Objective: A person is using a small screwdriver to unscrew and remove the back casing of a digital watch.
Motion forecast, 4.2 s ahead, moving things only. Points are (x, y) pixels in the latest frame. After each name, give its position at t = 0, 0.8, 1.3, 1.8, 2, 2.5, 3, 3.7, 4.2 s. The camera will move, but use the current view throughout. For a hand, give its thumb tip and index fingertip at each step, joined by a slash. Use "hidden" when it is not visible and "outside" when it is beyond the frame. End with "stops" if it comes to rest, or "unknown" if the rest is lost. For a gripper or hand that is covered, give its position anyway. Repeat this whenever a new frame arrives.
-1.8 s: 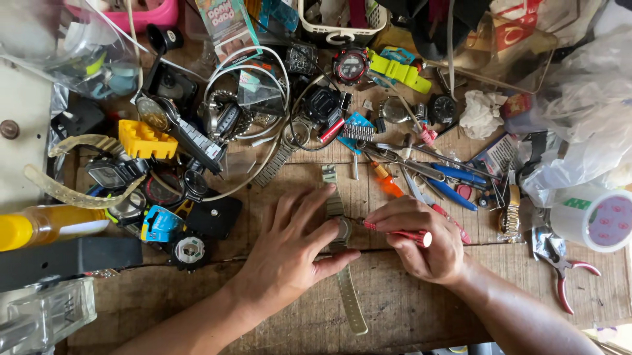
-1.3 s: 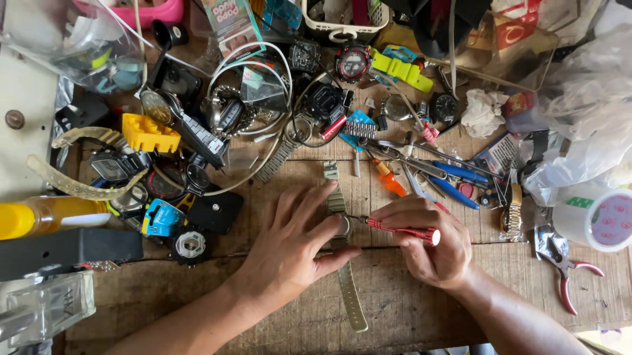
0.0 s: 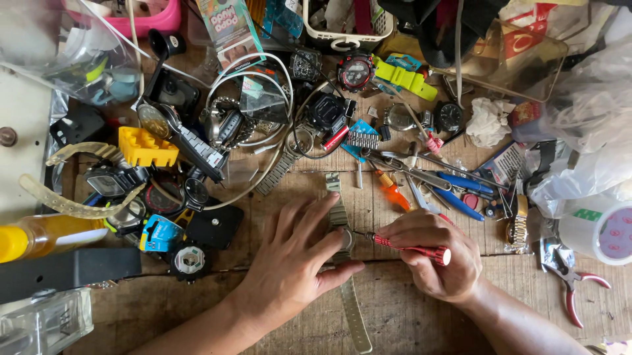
red precision screwdriver: (409, 248) (410, 251) (410, 251) (412, 250) (412, 249) (412, 250) (394, 235) (391, 234) (385, 245)
right hand: (411, 257)/(397, 240) (413, 260)/(400, 244) (412, 261)/(400, 244) (413, 259)/(403, 243) (415, 261)/(402, 243) (414, 261)/(402, 243) (396, 240)/(387, 225) (390, 235)/(386, 224) (381, 252)/(378, 235)

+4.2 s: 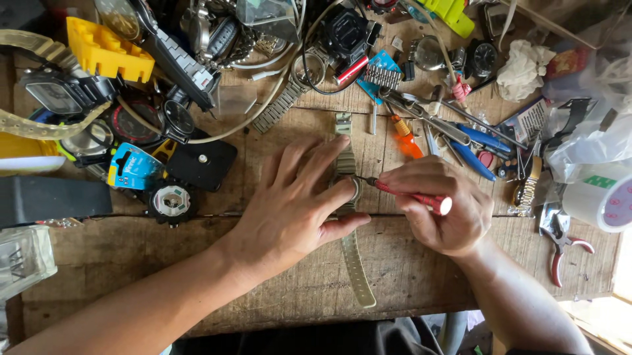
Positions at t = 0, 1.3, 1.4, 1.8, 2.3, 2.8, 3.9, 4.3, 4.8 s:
red precision screwdriver: (407, 194) (382, 177) (383, 179) (372, 180) (379, 179) (372, 177) (418, 173) (414, 179) (409, 176)
right hand: (403, 201)/(398, 184) (373, 194)/(409, 178) (380, 197)/(372, 168) (378, 191)/(405, 186) (362, 201)/(392, 188) (374, 188)/(403, 187) (386, 171)/(389, 156) (389, 172)/(390, 161) (388, 175)/(388, 161)

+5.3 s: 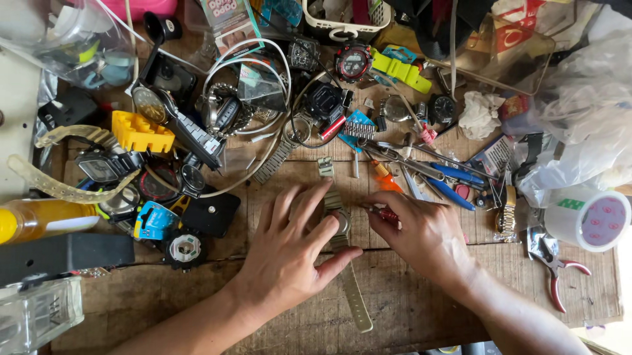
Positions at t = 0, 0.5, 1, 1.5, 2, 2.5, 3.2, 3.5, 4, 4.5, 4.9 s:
red precision screwdriver: (388, 214) (388, 214) (387, 219) (385, 221) (378, 222) (373, 242) (369, 245) (370, 246) (367, 245) (371, 240) (369, 240)
right hand: (371, 215)/(370, 200) (371, 219)/(373, 201) (366, 225)/(364, 207) (364, 222)/(362, 206) (358, 224)/(353, 208) (352, 248)/(351, 232) (357, 254)/(348, 233) (355, 251)/(349, 233) (355, 252)/(348, 233) (353, 246)/(348, 232) (352, 245)/(348, 232)

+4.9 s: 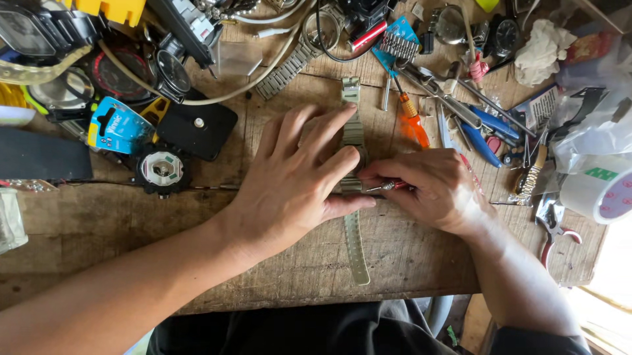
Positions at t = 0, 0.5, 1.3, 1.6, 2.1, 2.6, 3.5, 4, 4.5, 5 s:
red precision screwdriver: (394, 184) (393, 187) (386, 194) (388, 196) (389, 200) (390, 199) (388, 196) (430, 163) (433, 189) (430, 190)
right hand: (373, 188)/(369, 172) (378, 187)/(369, 175) (376, 202)/(363, 169) (378, 190)/(362, 170) (383, 184)/(365, 174) (384, 197)/(368, 173) (379, 201)/(367, 174) (416, 167)/(406, 144) (410, 191)/(411, 176) (404, 191)/(405, 176)

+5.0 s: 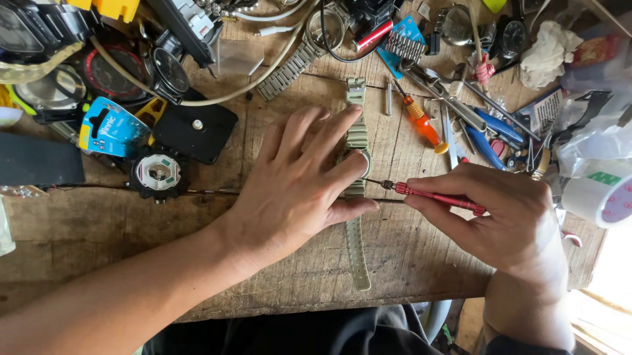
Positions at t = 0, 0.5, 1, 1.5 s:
red precision screwdriver: (434, 196) (380, 188) (399, 197) (406, 188)
left hand: (378, 209)/(354, 161) (374, 208)/(350, 165) (365, 209)/(352, 170) (366, 212)/(351, 169)
right hand: (407, 197)/(410, 182) (388, 208)/(395, 184) (373, 203)/(389, 185) (381, 195)/(400, 188)

